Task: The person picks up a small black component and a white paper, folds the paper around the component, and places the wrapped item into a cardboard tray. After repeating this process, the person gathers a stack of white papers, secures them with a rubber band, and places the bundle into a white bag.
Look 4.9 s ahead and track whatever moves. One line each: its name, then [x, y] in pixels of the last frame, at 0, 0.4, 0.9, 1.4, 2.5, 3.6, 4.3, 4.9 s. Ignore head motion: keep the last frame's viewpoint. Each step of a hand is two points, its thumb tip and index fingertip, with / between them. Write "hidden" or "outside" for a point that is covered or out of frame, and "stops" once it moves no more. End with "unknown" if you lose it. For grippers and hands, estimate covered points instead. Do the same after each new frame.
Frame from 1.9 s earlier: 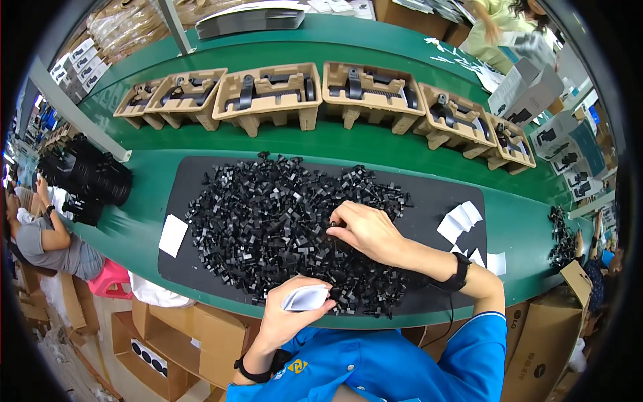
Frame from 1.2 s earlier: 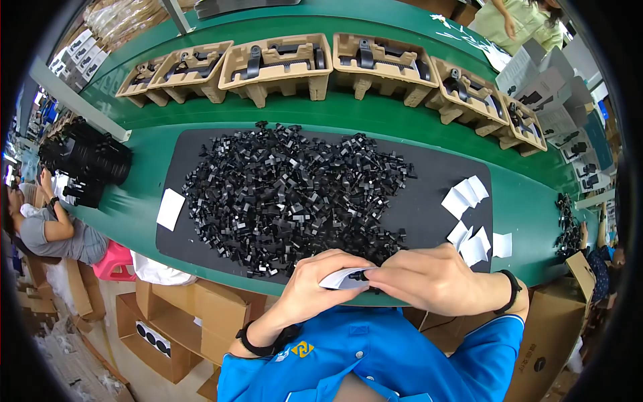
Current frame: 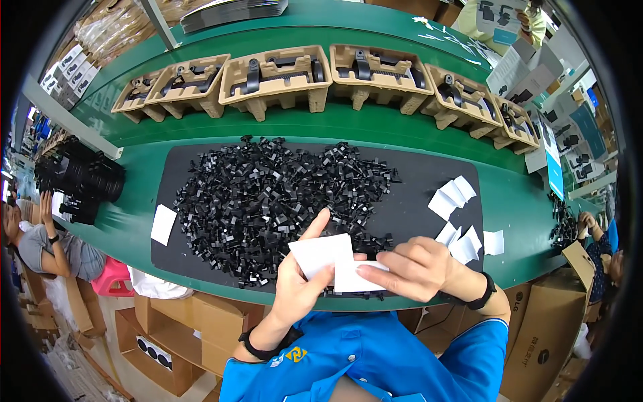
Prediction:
stack of white paper sleeves: [320, 253] [313, 248] [331, 258] [342, 243] [221, 247] [313, 243] [314, 242] [317, 277]
white paper sleeve: [359, 276] [357, 265] [354, 272] [362, 266] hidden [324, 89] stops
left hand: [331, 265]/[323, 215] [347, 268]/[312, 202] [361, 267]/[330, 210] [342, 245]/[343, 224] [222, 244]/[226, 219] [324, 248]/[337, 238] [322, 254]/[334, 237] [329, 293]/[335, 270]
right hand: [382, 272]/[364, 266] [388, 274]/[371, 256] [372, 271]/[374, 262] [362, 263]/[375, 252] [295, 99]/[306, 87] [325, 261]/[320, 231] [329, 261]/[321, 240] [341, 291]/[330, 281]

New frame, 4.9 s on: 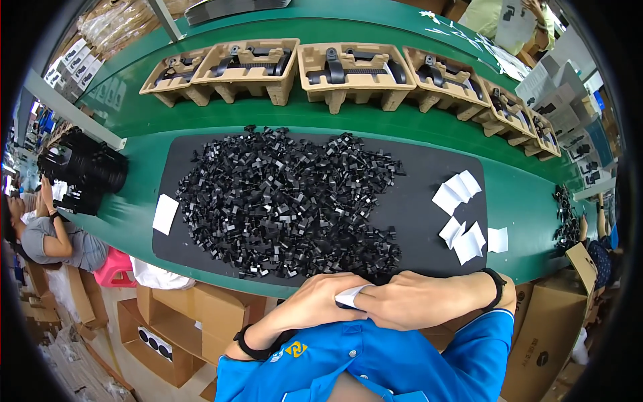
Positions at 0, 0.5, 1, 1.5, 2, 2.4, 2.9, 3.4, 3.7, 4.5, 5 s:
stack of white paper sleeves: [351, 296] [296, 267] [295, 261] [326, 267] [307, 257] [301, 264] [316, 234] [320, 233] [325, 243] [232, 225] [205, 237]
white paper sleeve: hidden hidden hidden [328, 270] [333, 253] [331, 265] [349, 242] [352, 238] [341, 240] [322, 132] hidden
small black clip: hidden hidden [350, 190] [336, 269] hidden hidden hidden hidden hidden hidden hidden
left hand: [362, 314]/[369, 288] [320, 286]/[318, 261] [321, 280]/[318, 254] [340, 283]/[347, 243] [338, 266]/[299, 196] [338, 276]/[284, 200] [326, 238]/[312, 194] [345, 250]/[310, 187] [354, 257]/[316, 187] [230, 218]/[239, 198] [197, 228]/[208, 214]
right hand: [381, 313]/[368, 303] [367, 191]/[353, 184] [360, 199]/[352, 190] [368, 279]/[345, 263] [367, 271]/[359, 254] [356, 267]/[343, 242] [376, 249]/[354, 243] [371, 256]/[364, 239] [366, 253]/[364, 243] [338, 125]/[354, 130] [335, 67]/[342, 64]

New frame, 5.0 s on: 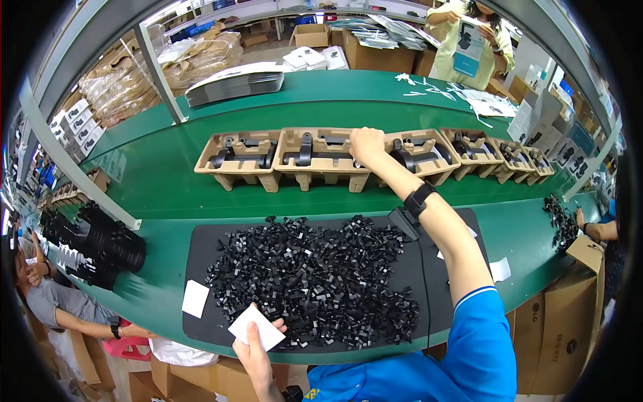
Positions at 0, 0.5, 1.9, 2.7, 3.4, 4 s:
stack of white paper sleeves: [256, 330] [273, 328] [357, 341] [317, 322] [344, 332] [321, 329]
small black clip: hidden hidden [382, 241] [392, 241] [344, 326] hidden
left hand: [249, 322]/[254, 307] [276, 321]/[278, 301] [364, 353]/[369, 332] [337, 330]/[336, 319] [356, 341]/[362, 322] [353, 332]/[333, 288]
right hand: [353, 148]/[358, 144] [333, 192]/[333, 174] [369, 354]/[371, 344] [395, 242]/[394, 234] [377, 335]/[361, 325] [378, 333]/[356, 317]

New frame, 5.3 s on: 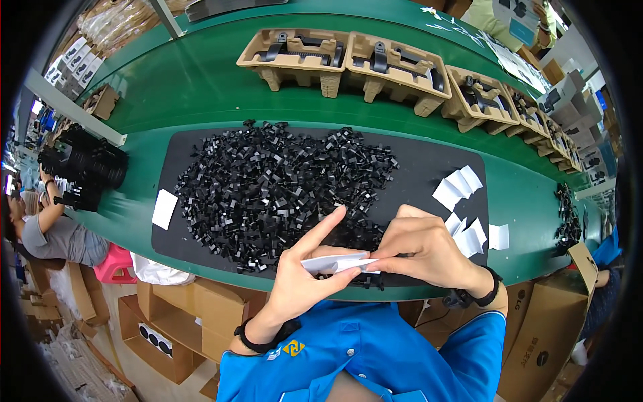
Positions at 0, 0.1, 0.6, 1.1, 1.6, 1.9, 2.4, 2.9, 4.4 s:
stack of white paper sleeves: [327, 263] [326, 269] [330, 238] [208, 246] [210, 239] [264, 234] [301, 239] [326, 264] [290, 247]
white paper sleeve: [358, 265] [354, 269] [347, 257] [346, 54] [352, 58] [358, 64] stops
left hand: [358, 274]/[335, 206] [364, 276]/[350, 213] [335, 240]/[341, 222] [197, 238]/[206, 223] [202, 233]/[210, 214] [264, 227]/[276, 207] [314, 241]/[318, 217] [339, 278]/[352, 248] [309, 260]/[305, 243]
right hand: [375, 269]/[379, 258] [376, 272]/[378, 259] [350, 256]/[370, 245] [345, 50]/[355, 50] [354, 62]/[358, 61] [293, 244]/[262, 193] [330, 263]/[312, 241] [353, 281]/[337, 270] [345, 197]/[345, 195]

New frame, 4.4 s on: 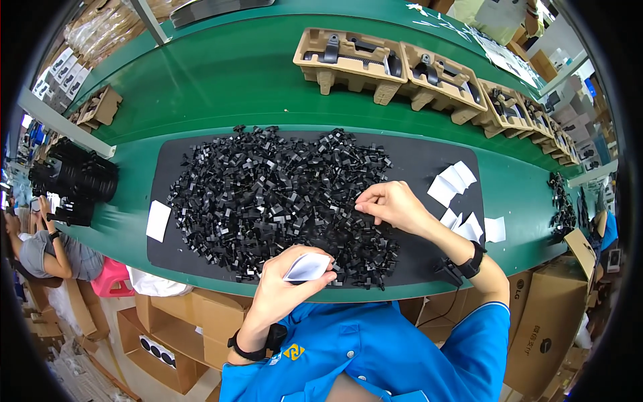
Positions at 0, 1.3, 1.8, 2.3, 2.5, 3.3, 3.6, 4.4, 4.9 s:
stack of white paper sleeves: [306, 266] [295, 273] [323, 243] [330, 245] [333, 250] [359, 259] [324, 233] [362, 242] [348, 252]
white paper sleeve: hidden [336, 282] [362, 263] [367, 259] [362, 260] [382, 263] [458, 199] [462, 191] [462, 191]
left hand: [328, 279]/[324, 261] [338, 284]/[290, 211] [335, 250]/[314, 204] [357, 263]/[324, 198] [353, 265]/[323, 203] [365, 252]/[373, 229] [327, 226]/[332, 207] [364, 240]/[377, 229] [356, 252]/[369, 229]
right hand: [361, 205]/[361, 204] [365, 282]/[351, 258] [383, 254]/[364, 253] [389, 259]/[378, 242] [378, 262]/[376, 251] [391, 259]/[393, 254] [466, 202]/[468, 203] [413, 252]/[422, 204] [358, 265]/[355, 249]

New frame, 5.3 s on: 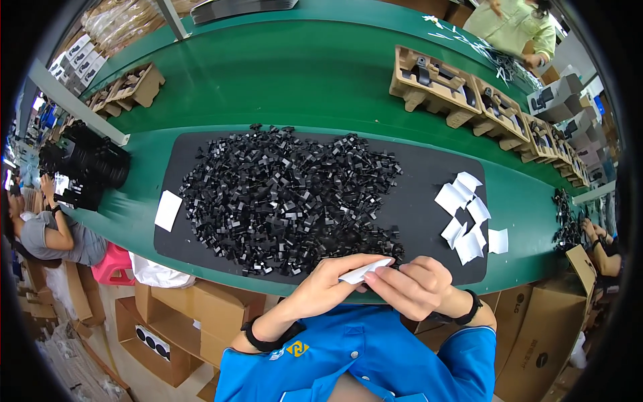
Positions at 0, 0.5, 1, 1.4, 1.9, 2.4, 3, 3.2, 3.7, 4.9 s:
stack of white paper sleeves: [364, 270] [352, 274] [327, 280] [267, 276] [314, 278] [340, 278] [356, 281] [361, 276] [360, 265] [368, 261]
small black clip: hidden hidden hidden [307, 217] [311, 274] hidden hidden hidden hidden hidden
left hand: [365, 276]/[383, 258] [361, 284]/[370, 257] [337, 291]/[335, 271] [291, 278]/[281, 265] [329, 288]/[331, 265] [345, 288]/[366, 249] [339, 278]/[345, 262] [350, 280]/[353, 260] [342, 252]/[364, 249] [371, 260]/[375, 250]
right hand: [382, 279]/[370, 273] [378, 288]/[363, 273] [345, 295]/[341, 286] [308, 226]/[317, 206] [345, 277]/[328, 262] [367, 292]/[361, 280] [373, 278]/[367, 234] [372, 281]/[368, 261] [387, 265]/[372, 252] [388, 261]/[388, 251]

